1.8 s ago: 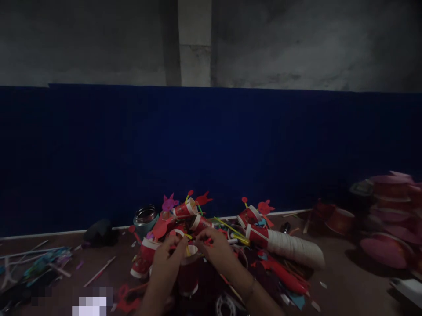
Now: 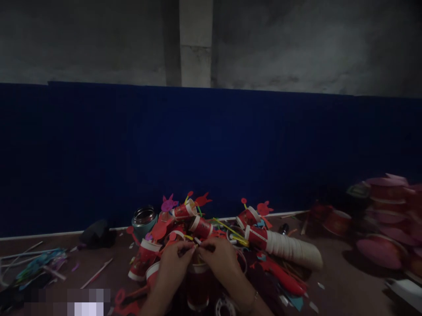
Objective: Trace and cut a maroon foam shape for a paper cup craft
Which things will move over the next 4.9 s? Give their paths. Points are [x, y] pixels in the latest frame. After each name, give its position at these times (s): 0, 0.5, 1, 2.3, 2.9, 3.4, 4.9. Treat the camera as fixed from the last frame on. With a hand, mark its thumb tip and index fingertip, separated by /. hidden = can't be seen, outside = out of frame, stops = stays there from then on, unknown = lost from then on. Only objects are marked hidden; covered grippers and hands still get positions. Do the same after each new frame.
red paper cup with white rim: [198, 284] [206, 282] [209, 279] [205, 284] [206, 271] [195, 265] [206, 286]
left hand: [194, 247]/[196, 246] [203, 263]/[207, 258] [200, 269]/[204, 272] [196, 260]/[200, 264] [199, 244]/[198, 254] [196, 246]/[193, 251] [198, 261]/[201, 258]
right hand: [200, 248]/[196, 250] [210, 265]/[206, 264] [214, 258]/[206, 263] [209, 255]/[204, 258] [218, 237]/[215, 238] [202, 267]/[197, 271] [211, 243]/[206, 236]

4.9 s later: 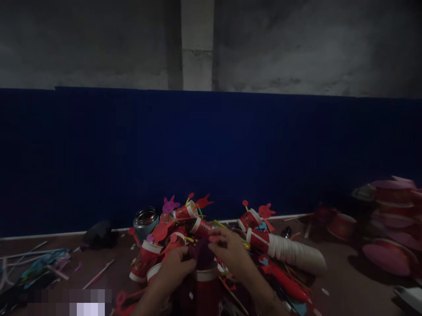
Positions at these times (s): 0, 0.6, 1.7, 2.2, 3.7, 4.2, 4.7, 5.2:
red paper cup with white rim: [207, 290] [210, 296] [209, 301] [209, 301] [206, 285] [210, 272] [212, 272] [215, 275]
round maroon foam cutout: [202, 254] [202, 257] [199, 260] [198, 260] [215, 244] [220, 238] [214, 242] [217, 242]
left hand: [199, 264]/[202, 261] [205, 276]/[207, 268] [209, 274]/[210, 266] [211, 269]/[210, 262] [208, 269]/[206, 251] [199, 273]/[206, 272] [203, 273]/[209, 277] [208, 279]/[215, 283]
right hand: [212, 246]/[207, 239] [211, 247]/[201, 246] [209, 251]/[199, 248] [209, 249]/[199, 247] [216, 251]/[210, 250] [220, 245]/[214, 241] [213, 249]/[211, 250] [213, 247]/[214, 251]

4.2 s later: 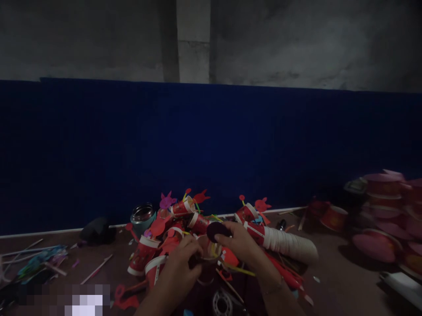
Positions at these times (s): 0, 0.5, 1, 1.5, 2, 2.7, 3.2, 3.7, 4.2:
red paper cup with white rim: [206, 264] [208, 264] [211, 267] [213, 278] [194, 287] [196, 283] stops
round maroon foam cutout: [217, 232] [211, 235] [214, 235] [208, 237] [193, 244] stops
left hand: [196, 265]/[202, 264] [200, 265]/[205, 268] [205, 271]/[211, 274] [210, 267]/[210, 274] [196, 259]/[195, 262] [196, 252]/[197, 256] [200, 251]/[201, 257] stops
right hand: [217, 238]/[211, 234] [210, 242]/[208, 243] [209, 240]/[211, 244] [205, 241]/[208, 243] [243, 244]/[242, 250] [253, 267]/[248, 259] [257, 255]/[253, 252] [253, 260]/[249, 259] unknown

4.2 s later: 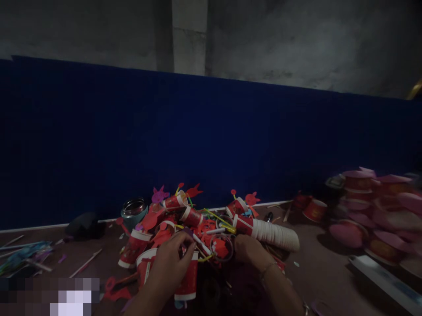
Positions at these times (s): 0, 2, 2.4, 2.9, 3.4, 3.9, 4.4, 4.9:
maroon foam sheet: [245, 283] [231, 271] [232, 270] [216, 266] [222, 261] [226, 260] stops
left hand: [194, 243]/[195, 249] [223, 267]/[219, 278] [217, 262]/[214, 270] [209, 254]/[207, 260] [218, 249]/[215, 256] stops

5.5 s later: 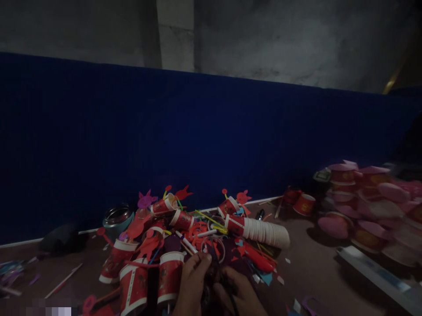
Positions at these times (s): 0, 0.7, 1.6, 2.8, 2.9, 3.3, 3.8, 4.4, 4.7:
maroon foam sheet: [218, 263] [219, 265] [226, 284] [229, 289] [229, 289] hidden hidden hidden hidden
dark-handled scissors: [225, 284] [228, 283] [250, 262] [239, 268] [238, 269] hidden hidden hidden hidden
small maroon foam piece: hidden hidden hidden hidden hidden [183, 277] [177, 261] hidden hidden
left hand: [211, 254]/[209, 260] [213, 256]/[209, 263] [217, 281]/[213, 291] outside outside [186, 266]/[181, 274] [176, 255]/[175, 256] [180, 234]/[178, 224] [181, 239]/[185, 236]
right hand: [213, 286]/[214, 287] [216, 283]/[220, 290] [241, 254]/[233, 263] unknown

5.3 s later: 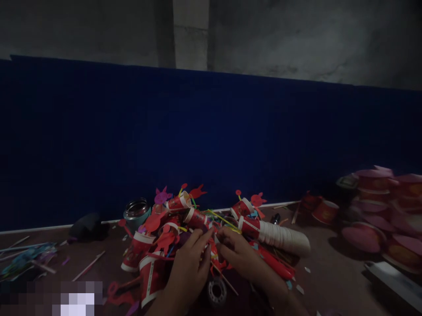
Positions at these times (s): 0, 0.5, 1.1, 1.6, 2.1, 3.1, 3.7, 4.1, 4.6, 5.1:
small maroon foam piece: hidden hidden hidden [209, 245] [203, 240] [214, 239] [207, 237] [205, 238] [209, 239] [209, 239]
left hand: [209, 248]/[215, 229] [209, 249]/[216, 235] [210, 251]/[215, 244] [211, 245]/[211, 250] [205, 241]/[203, 247] [213, 248]/[218, 255] [207, 239]/[206, 245] [205, 239]/[204, 245] [207, 242]/[207, 250] [208, 240]/[208, 250]
right hand: [218, 246]/[218, 246] [218, 246]/[219, 251] [220, 248]/[219, 253] [218, 245]/[213, 251] [218, 238]/[221, 249] [218, 235]/[222, 226] [217, 235]/[221, 237] [210, 245]/[213, 251] [214, 246]/[215, 252] [213, 245]/[213, 244]

